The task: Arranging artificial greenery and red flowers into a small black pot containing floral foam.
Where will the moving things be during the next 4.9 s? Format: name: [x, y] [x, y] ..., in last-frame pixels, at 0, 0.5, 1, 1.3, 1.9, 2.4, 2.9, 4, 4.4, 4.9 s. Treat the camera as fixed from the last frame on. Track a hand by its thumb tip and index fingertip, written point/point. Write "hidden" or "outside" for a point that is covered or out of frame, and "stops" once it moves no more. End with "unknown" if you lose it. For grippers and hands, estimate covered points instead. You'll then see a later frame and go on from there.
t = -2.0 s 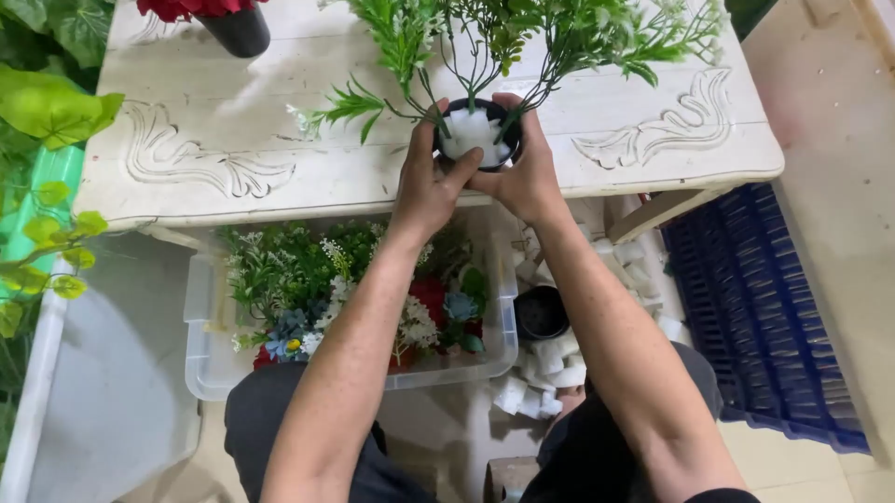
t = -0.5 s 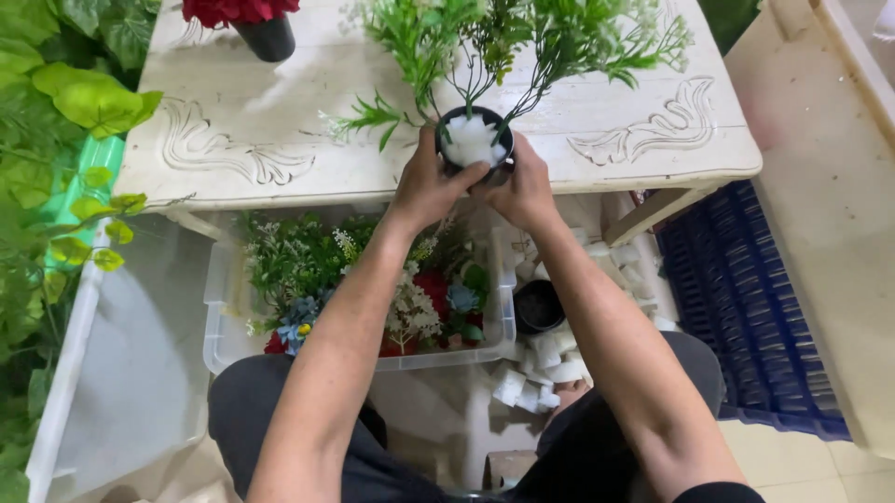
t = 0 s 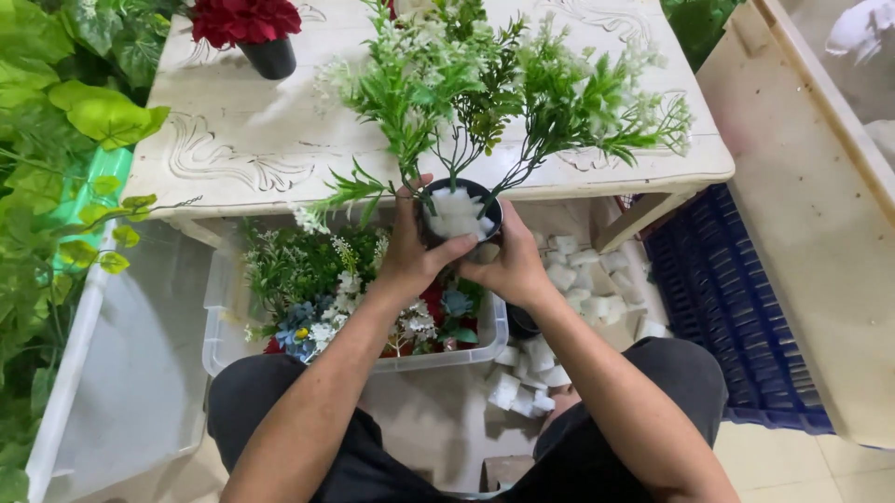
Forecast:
small black pot with white foam and greenery: [459, 214] [459, 230] [476, 239] [475, 252] [470, 252] [467, 250] [469, 246] [474, 249] [470, 248] [462, 236]
left hand: [484, 237]/[435, 176] [485, 258]/[447, 213] [500, 273]/[469, 228] [503, 293]/[472, 237] [484, 269]/[459, 234] [485, 258]/[459, 232] [482, 263]/[457, 234] [488, 276]/[456, 230] [506, 301]/[454, 236] [496, 268]/[451, 194]
right hand: [448, 262]/[471, 207] [470, 268]/[488, 206] [490, 285]/[494, 226] [489, 301]/[488, 241] [483, 289]/[477, 237] [477, 282]/[471, 232] [481, 282]/[476, 225] [485, 294]/[481, 245] [478, 298]/[476, 239] [471, 273]/[481, 192]

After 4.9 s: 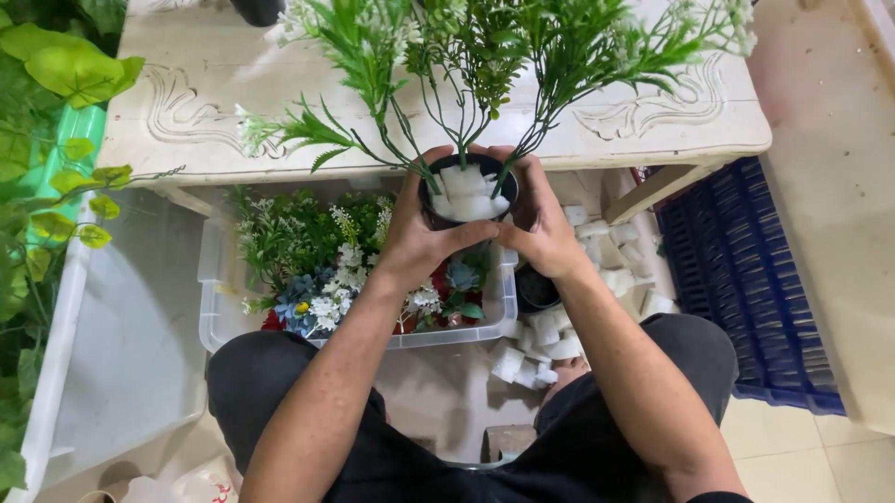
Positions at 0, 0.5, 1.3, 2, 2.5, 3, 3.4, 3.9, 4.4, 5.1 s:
small black pot with white foam and greenery: [468, 193] [423, 181] [416, 179] [421, 181] [423, 170] [432, 179] [447, 182] [465, 184] [471, 186] [481, 192]
red artificial flower bunch: [441, 281] [441, 281] [425, 270] [433, 272] [488, 234] [503, 217] [552, 188] [543, 154] [553, 157] [605, 177]
left hand: [505, 229]/[458, 148] [452, 220]/[405, 139] [448, 217]/[395, 138] [454, 222]/[400, 140] [452, 210]/[403, 128] [472, 206]/[417, 138] [487, 215]/[429, 141] [510, 227]/[453, 147] [507, 239]/[473, 175] [512, 236]/[465, 155]
right hand: [477, 233]/[491, 145] [444, 272]/[439, 261] [458, 267]/[461, 256] [456, 284]/[458, 271] [502, 248]/[503, 185] [511, 253]/[518, 245] [564, 216]/[586, 226] [557, 206]/[577, 215] [552, 203]/[581, 222] [592, 216]/[637, 221]

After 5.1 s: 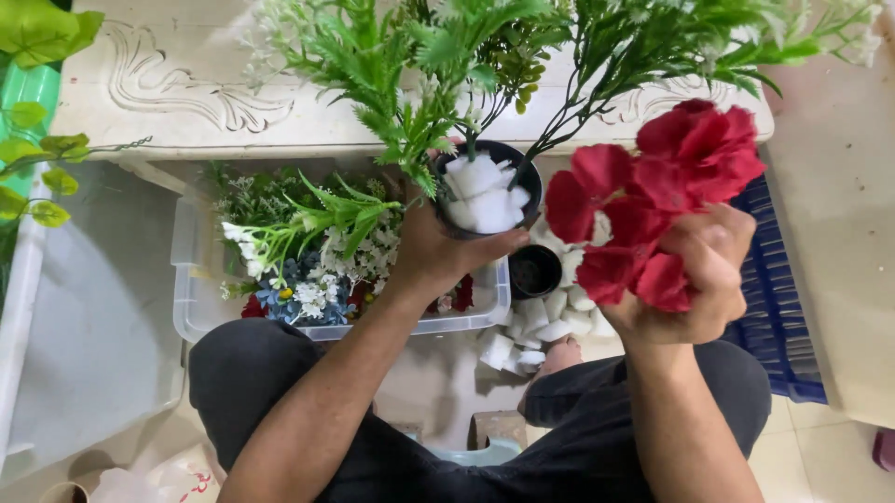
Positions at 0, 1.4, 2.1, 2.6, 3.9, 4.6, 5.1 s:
small black pot with white foam and greenery: [485, 191] [473, 233] [496, 245] [495, 247] [487, 250] [483, 239] [493, 232]
red artificial flower bunch: [650, 200] [550, 196] [520, 170] [515, 174] [503, 185] [494, 185] [487, 169]
left hand: [518, 244]/[468, 148] [529, 247]/[512, 207] [540, 286]/[508, 192] [544, 283]/[524, 194] [532, 284]/[521, 216] [531, 277]/[506, 205] [522, 263]/[495, 185]
right hand: [611, 228]/[668, 242] [530, 240]/[549, 224] [523, 231]/[513, 171] [521, 237]/[507, 179] [506, 240]/[492, 195] [482, 245]/[493, 182] [540, 226]/[596, 181]

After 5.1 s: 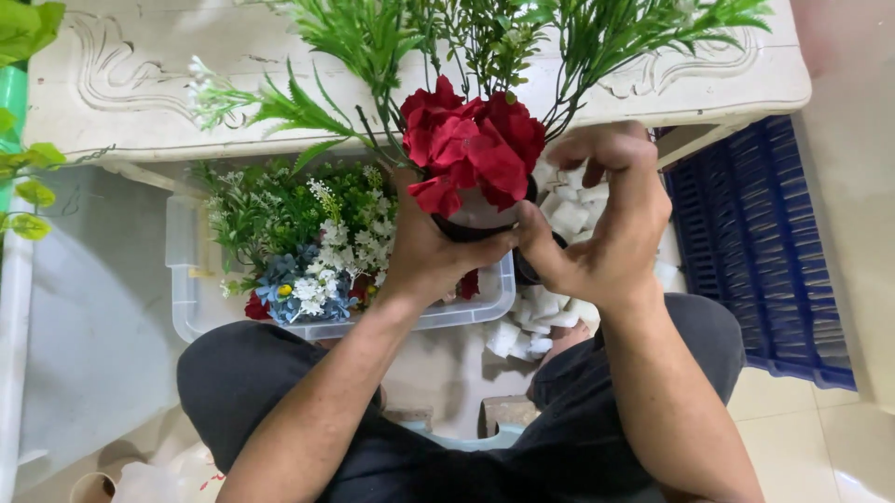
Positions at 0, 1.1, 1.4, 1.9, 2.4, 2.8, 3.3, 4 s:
small black pot with white foam and greenery: [480, 212] [460, 191] [438, 197] [434, 198] [444, 196] [443, 192] [451, 201] [451, 199]
red artificial flower bunch: [470, 148] [467, 136] [453, 164] [460, 156] [485, 152] [470, 146] [490, 152] [473, 163]
left hand: [510, 242]/[479, 164] [499, 210]/[427, 144] [501, 205]/[432, 142] [478, 189]/[434, 140] [484, 186]/[444, 151] [490, 185]/[432, 145] [505, 212]/[484, 175] [472, 198]/[416, 156]
right hand: [524, 203]/[576, 154] [496, 191]/[538, 157] [457, 208]/[471, 195] [489, 210]/[482, 206] [489, 209]/[531, 177] [482, 189]/[493, 170] [490, 207]/[508, 168] [460, 225]/[459, 215]

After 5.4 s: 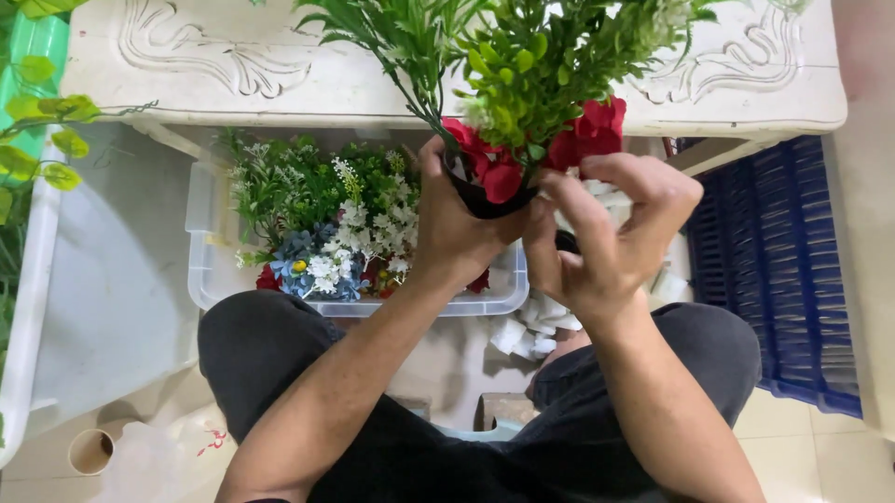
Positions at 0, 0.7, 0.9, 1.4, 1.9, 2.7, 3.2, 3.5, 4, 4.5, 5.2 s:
small black pot with white foam and greenery: [487, 190] [466, 181] [466, 178] [466, 182] [475, 188] [500, 221] [504, 217] [498, 216] [500, 217] [501, 212] [493, 194]
red artificial flower bunch: [531, 147] [521, 140] [520, 146] [522, 148] [523, 150] [531, 165] [512, 147] [511, 148] [533, 169] [544, 170] [530, 136]
left hand: [547, 213]/[464, 137] [514, 191]/[449, 139] [509, 186]/[450, 136] [506, 188]/[444, 133] [529, 202]/[454, 136] [525, 232]/[512, 181] [515, 220]/[504, 166] [512, 220]/[495, 157] [529, 226]/[518, 175] [543, 220]/[523, 177] [535, 195]/[513, 150]
right hand: [542, 195]/[544, 174] [499, 200]/[493, 173] [491, 198]/[484, 187] [489, 202]/[506, 195] [535, 177]/[551, 144] [540, 210]/[557, 187] [556, 185]/[578, 167] [600, 201]/[660, 170] [522, 229]/[557, 166] [535, 188]/[545, 182] [591, 174]/[612, 134]

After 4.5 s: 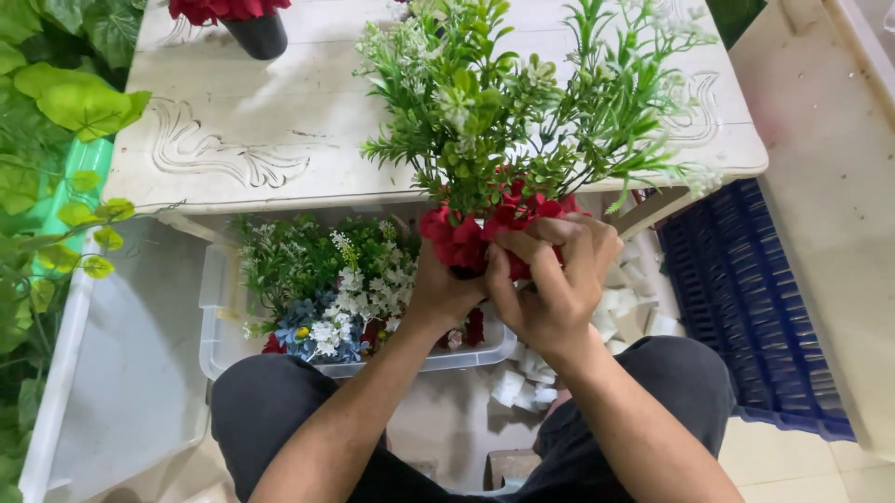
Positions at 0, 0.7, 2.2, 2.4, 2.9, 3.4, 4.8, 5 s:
small black pot with white foam and greenery: [473, 263] [464, 247] [452, 239] stops
red artificial flower bunch: [496, 226] [480, 201] [466, 184] [468, 184] [468, 188] stops
left hand: [509, 266]/[489, 231] [500, 246]/[477, 209] [488, 239]/[458, 193] [487, 242]/[457, 194] [484, 240]/[453, 191] [487, 242]/[455, 195] [490, 232]/[456, 189] [491, 232]/[460, 189]
right hand: [490, 242]/[499, 236] [534, 227]/[545, 195] [494, 236]/[493, 218] [493, 240]/[489, 219] [492, 244]/[491, 224] [489, 250]/[494, 251] [482, 240]/[494, 261] [482, 240]/[492, 259]

